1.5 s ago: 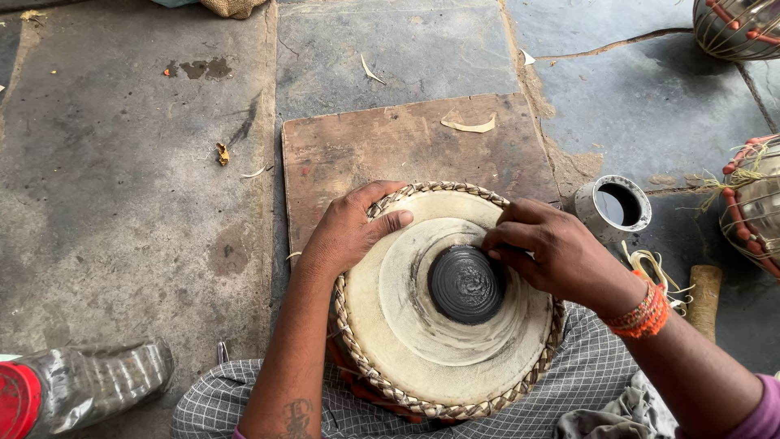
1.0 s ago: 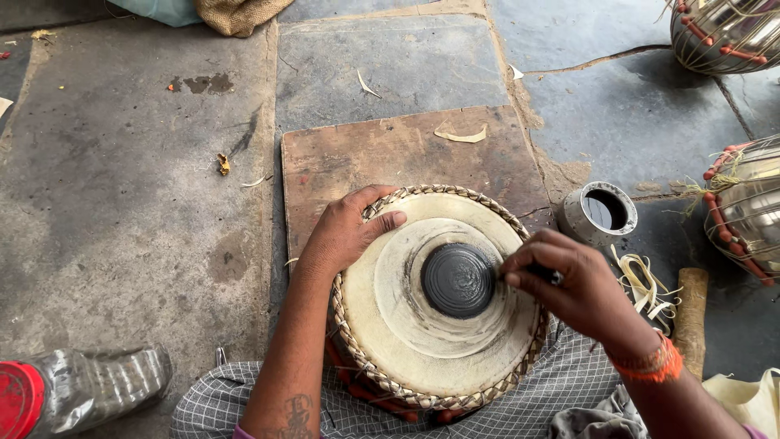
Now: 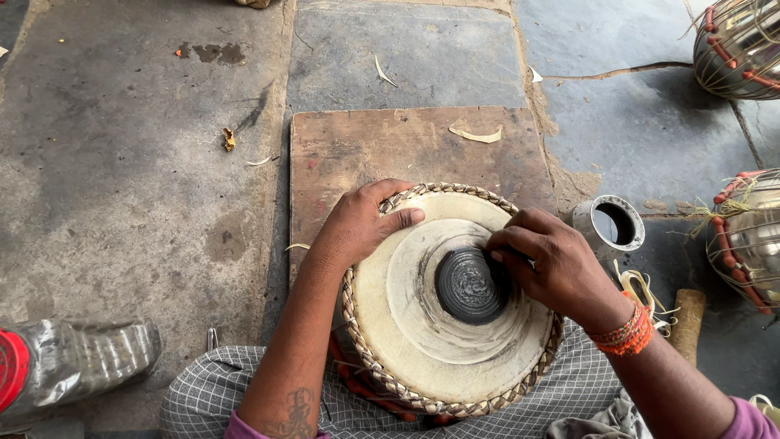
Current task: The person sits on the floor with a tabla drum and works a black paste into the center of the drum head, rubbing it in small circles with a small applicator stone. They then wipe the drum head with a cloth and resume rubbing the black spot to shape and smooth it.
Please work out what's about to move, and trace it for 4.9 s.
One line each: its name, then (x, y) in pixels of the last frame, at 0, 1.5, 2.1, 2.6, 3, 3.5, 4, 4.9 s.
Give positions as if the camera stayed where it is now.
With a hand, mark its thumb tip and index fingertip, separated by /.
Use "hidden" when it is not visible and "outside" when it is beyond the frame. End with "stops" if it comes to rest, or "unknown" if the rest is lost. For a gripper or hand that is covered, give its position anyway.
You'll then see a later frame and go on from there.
small black applicator stone: (514, 256) (515, 225) (487, 249) (526, 286) (532, 241) (498, 223) (522, 290) (523, 232)
left hand: (425, 216)/(408, 185) (421, 206)/(401, 187) (423, 211)/(412, 185) (413, 207)/(401, 185) (399, 206)/(376, 196) (432, 214)/(417, 177) (431, 218)/(413, 179) (410, 199)/(387, 185)
right hand: (497, 257)/(493, 243) (487, 235)/(485, 228) (476, 240)/(472, 229) (503, 282)/(506, 275) (505, 237)/(509, 229) (474, 225)/(474, 216) (497, 288)/(498, 278) (501, 240)/(498, 235)

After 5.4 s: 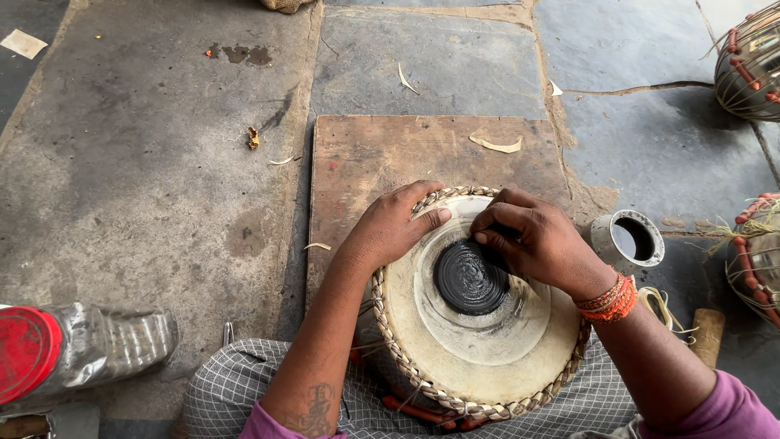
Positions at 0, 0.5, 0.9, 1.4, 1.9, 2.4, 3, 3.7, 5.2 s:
tabla drum with cream head and black center: (478, 306) (472, 306) (469, 302) (468, 300) (476, 306) (475, 310) (458, 304) (473, 298) (464, 295)
small black applicator stone: (503, 233) (538, 308) (553, 269) (537, 235) (507, 230) (501, 253) (540, 292) (522, 236) (548, 240)
left hand: (453, 214)/(439, 185) (447, 213)/(436, 184) (430, 213)/(412, 186) (416, 205)/(397, 187) (448, 214)/(438, 186) (443, 217)/(437, 193) (430, 209)/(418, 188) (429, 215)/(404, 184) (420, 212)/(392, 191)
right hand: (481, 240)/(483, 233) (515, 303)/(517, 293) (528, 269)/(529, 264) (514, 243)/(510, 238) (484, 240)/(483, 234) (483, 259)/(480, 248) (516, 294)/(517, 286) (497, 244)/(497, 235) (522, 243)/(524, 237)

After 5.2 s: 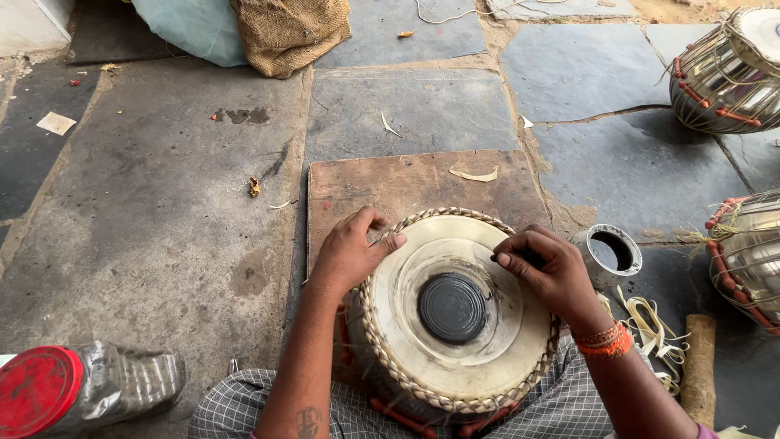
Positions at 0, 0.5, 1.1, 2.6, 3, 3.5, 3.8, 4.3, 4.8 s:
small black applicator stone: (524, 256) (502, 261) (494, 283) (499, 264) (498, 280) (523, 342) (517, 278) (493, 264) (520, 296)
left hand: (406, 240)/(381, 224) (433, 243)/(414, 209) (430, 250)/(416, 219) (431, 250)/(412, 210) (425, 253)/(407, 213) (423, 248)/(397, 212) (397, 244)/(361, 210) (421, 243)/(405, 210) (417, 244)/(400, 216)
right hand: (501, 261)/(503, 255) (479, 272)/(480, 263) (476, 289)/(473, 278) (474, 273)/(474, 264) (478, 284)/(473, 271) (498, 334)/(500, 324) (491, 283)/(490, 275) (471, 272)/(472, 263) (500, 296)/(500, 286)

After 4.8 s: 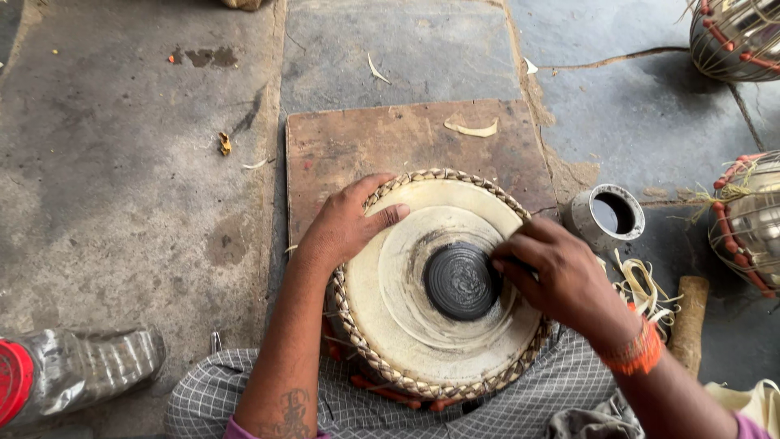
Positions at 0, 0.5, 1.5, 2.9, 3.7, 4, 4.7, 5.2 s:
tabla drum with cream head and black center: (440, 289) (434, 282) (445, 290) (441, 285) (455, 297) (451, 299) (442, 293) (440, 287)
small black applicator stone: (519, 266) (520, 283) (498, 221) (535, 241) (473, 219) (493, 228) (530, 297) (528, 266)
left hand: (409, 210)/(389, 177) (399, 204)/(363, 175) (411, 207)/(394, 176) (378, 215)/(338, 189) (423, 219)/(403, 181) (417, 223)/(396, 184) (414, 216)/(388, 184) (393, 213)/(353, 192)
right hand: (498, 266)/(497, 255) (492, 277)/(495, 268) (475, 229)/(474, 220) (510, 242)/(512, 235) (452, 230)/(447, 219) (471, 235)/(467, 224) (503, 297)/(504, 289) (501, 263)/(504, 257)

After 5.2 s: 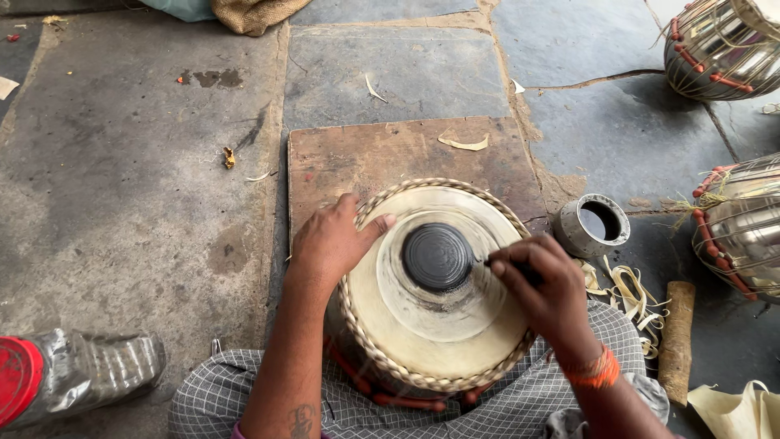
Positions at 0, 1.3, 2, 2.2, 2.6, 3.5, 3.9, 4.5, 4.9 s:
tabla drum with cream head and black center: (436, 293) (443, 299) (447, 286) (451, 288) (455, 291) (449, 291) (447, 288) (460, 292) (461, 292)
small black applicator stone: (520, 268) (501, 274) (531, 252) (507, 235) (470, 227) (507, 315) (527, 242) (473, 240) (488, 249)
left hand: (391, 221)/(352, 203) (412, 218)/(393, 189) (383, 215)/(353, 203) (391, 205)/(367, 189) (415, 208)/(405, 185) (403, 202)/(391, 187) (385, 206)/(363, 193) (422, 212)/(406, 184) (419, 215)/(401, 192)
right hand: (494, 266)/(497, 260) (477, 275)/(477, 263) (505, 248)/(509, 241) (483, 240)/(484, 231) (451, 237)/(449, 228) (480, 312)/(481, 301) (503, 245)/(502, 241) (455, 249)/(449, 239) (470, 258)/(462, 245)

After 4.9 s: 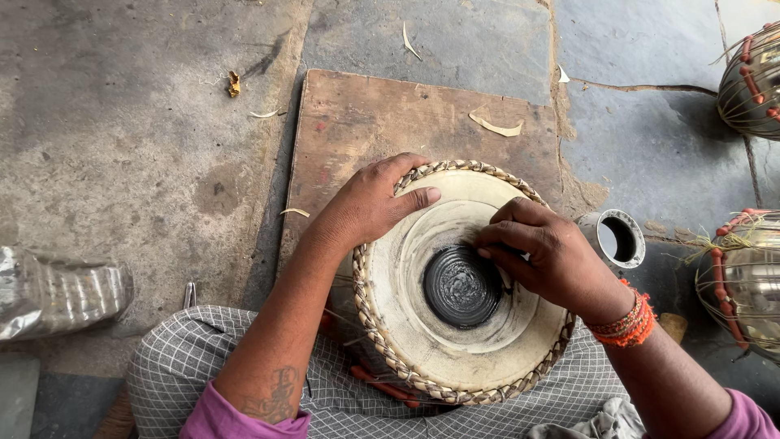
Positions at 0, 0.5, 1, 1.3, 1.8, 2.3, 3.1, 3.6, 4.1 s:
tabla drum with cream head and black center: (462, 285) (456, 282) (445, 278) (451, 283) (452, 285) (444, 285) (442, 278) (451, 284) (446, 285)
small black applicator stone: (506, 250) (528, 325) (543, 256) (530, 242) (495, 250) (521, 280) (534, 237) (511, 236) (519, 260)
left hand: (437, 196)/(420, 165) (435, 189)/(417, 161) (400, 187)/(365, 192) (406, 179)/(371, 169) (434, 200)/(419, 159) (427, 199)/(405, 163) (401, 171)/(376, 153) (436, 195)/(424, 156) (433, 199)/(413, 163)
right hand: (484, 255)/(479, 240) (502, 319)/(505, 304) (515, 252)/(519, 243) (501, 244)/(502, 233) (472, 256)/(466, 239) (496, 279)/(495, 264) (507, 237)/(508, 229) (487, 241)/(485, 231) (497, 262)/(495, 249)

